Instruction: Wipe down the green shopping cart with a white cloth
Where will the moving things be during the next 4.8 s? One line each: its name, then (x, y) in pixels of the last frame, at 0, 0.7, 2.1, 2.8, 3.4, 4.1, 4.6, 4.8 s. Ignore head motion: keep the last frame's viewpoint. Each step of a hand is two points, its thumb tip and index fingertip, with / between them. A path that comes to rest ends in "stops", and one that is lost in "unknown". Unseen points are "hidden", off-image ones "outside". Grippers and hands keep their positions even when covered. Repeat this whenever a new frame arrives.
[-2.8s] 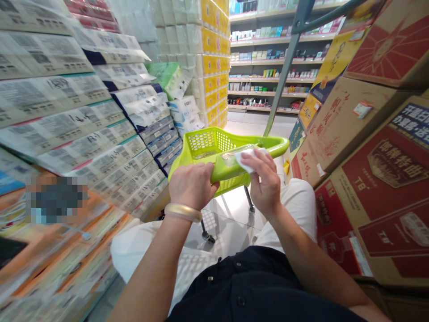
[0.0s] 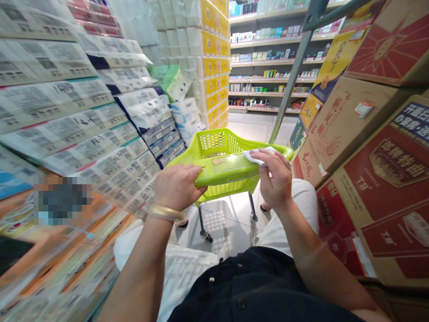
green shopping cart: (220, 161) (220, 161) (221, 161) (220, 162) (210, 160) stops
white cloth: (255, 157) (244, 169) (229, 157) (255, 166) (257, 165) (241, 174) (254, 167) (259, 166)
left hand: (202, 183)/(198, 178) (203, 185)/(199, 178) (207, 185)/(202, 181) (208, 190)/(202, 157) (228, 182)/(227, 159) (217, 181)/(219, 162) (216, 182)/(223, 168) (214, 184)/(221, 170)
right hand: (259, 163)/(249, 159) (248, 179)/(234, 174) (232, 161)/(220, 160) (257, 176)/(244, 170) (262, 174)/(251, 167) (243, 183)/(230, 181) (262, 174)/(251, 170) (267, 171)/(257, 167)

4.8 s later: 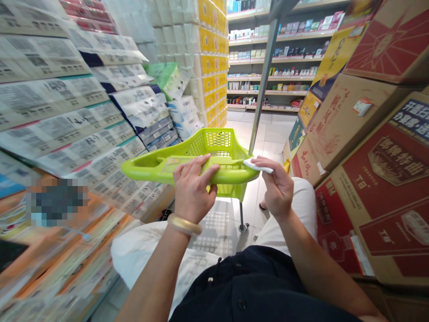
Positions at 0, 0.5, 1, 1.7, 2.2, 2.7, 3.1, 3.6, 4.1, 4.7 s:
white cloth: (257, 165) (243, 175) (234, 182) (238, 173) (231, 180) (238, 178) (239, 181) (252, 167) (244, 177) (251, 185)
left hand: (212, 183)/(219, 169) (210, 180)/(215, 168) (211, 178)/(214, 160) (215, 180)/(217, 162) (212, 181)/(217, 165) (212, 182)/(216, 165) (211, 183)/(216, 166) (211, 182)/(216, 166) (202, 183)/(205, 174) (213, 198)/(212, 167)
right hand: (266, 170)/(255, 166) (251, 183)/(240, 181) (238, 196)/(223, 195) (243, 179)/(230, 177) (232, 191)/(217, 191) (240, 188)/(228, 188) (244, 192)/(232, 192) (262, 170)/(252, 169) (253, 179)/(242, 178) (260, 186)/(251, 183)

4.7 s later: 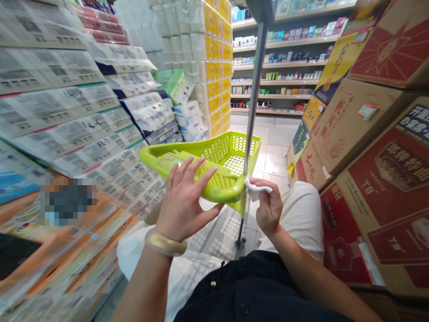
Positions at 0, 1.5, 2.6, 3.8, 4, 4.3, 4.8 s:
green shopping cart: (214, 163) (213, 164) (221, 164) stops
white cloth: (255, 188) (238, 187) (225, 177) (221, 181) (224, 184) (226, 179) (227, 179)
left hand: (218, 200)/(217, 170) (224, 185)/(218, 185) (207, 189)/(204, 180) (217, 181)/(204, 185) stops
right hand: (264, 189)/(255, 187) (238, 188)/(236, 187) (235, 179)/(225, 176) (216, 195)/(214, 175) (206, 209)/(206, 188) (208, 208)/(203, 213) (239, 172)/(238, 166)

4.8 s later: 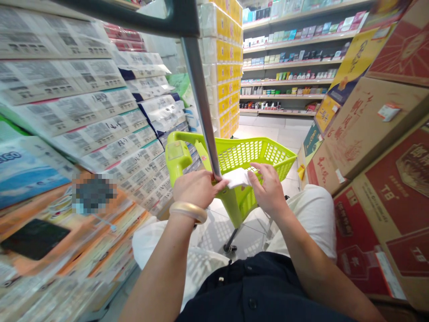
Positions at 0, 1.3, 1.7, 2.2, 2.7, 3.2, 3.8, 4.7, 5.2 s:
white cloth: (237, 178) (233, 173) (228, 180) (233, 177) (237, 176) (234, 178) (238, 178) (247, 188) (249, 186)
right hand: (249, 172)/(247, 166) (238, 173)/(236, 161) (230, 188)/(218, 173) (238, 184)/(226, 171) (238, 181)/(227, 173) (238, 185)/(227, 175) (242, 183)/(231, 174) (250, 192)/(239, 184) (253, 189)/(242, 181)

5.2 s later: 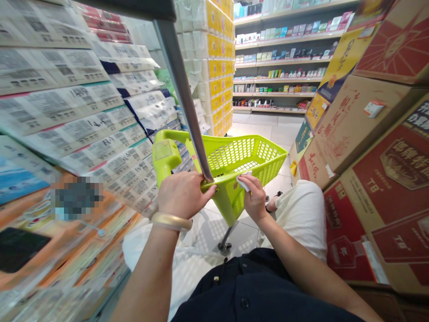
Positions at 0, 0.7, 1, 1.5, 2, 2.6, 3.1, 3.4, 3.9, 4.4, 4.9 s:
green shopping cart: (221, 165) (221, 166) (221, 166) (221, 166) (220, 166) (218, 168) (217, 169) (217, 170) stops
white cloth: (243, 183) (239, 186) (245, 177) (233, 175) (230, 177) (230, 178) (224, 181) (236, 177) (232, 178) (224, 181) (223, 182)
left hand: (214, 185)/(204, 184) (212, 186)/(203, 185) (212, 185)/(202, 185) (213, 186)/(203, 186) (210, 188)/(200, 186) (190, 178)/(185, 175) (216, 185)/(213, 182) (216, 187)/(212, 188) stops
right hand: (247, 187)/(235, 179) (244, 188)/(232, 181) (249, 180)/(242, 172) (237, 181)/(227, 171) (237, 181)/(224, 173) (232, 187)/(224, 172) (228, 189)/(218, 175) (240, 182)/(228, 173) (238, 182)/(226, 174) (233, 185)/(220, 177) (234, 186)/(220, 178)

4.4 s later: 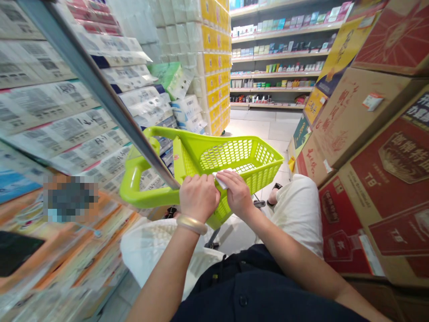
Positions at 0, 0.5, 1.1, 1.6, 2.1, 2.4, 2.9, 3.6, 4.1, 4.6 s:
white cloth: (221, 179) (220, 179) (236, 173) (240, 171) (235, 174) (232, 175) (234, 174) (221, 180) (223, 179) (231, 175)
right hand: (231, 182)/(217, 174) (231, 184)/(217, 175) (241, 178)/(228, 170) (244, 178)/(231, 169) (240, 180)/(227, 171) (239, 180)/(225, 172) (240, 179)/(226, 172) (232, 184)/(217, 176) (233, 184)/(218, 176) (240, 181)/(226, 173)

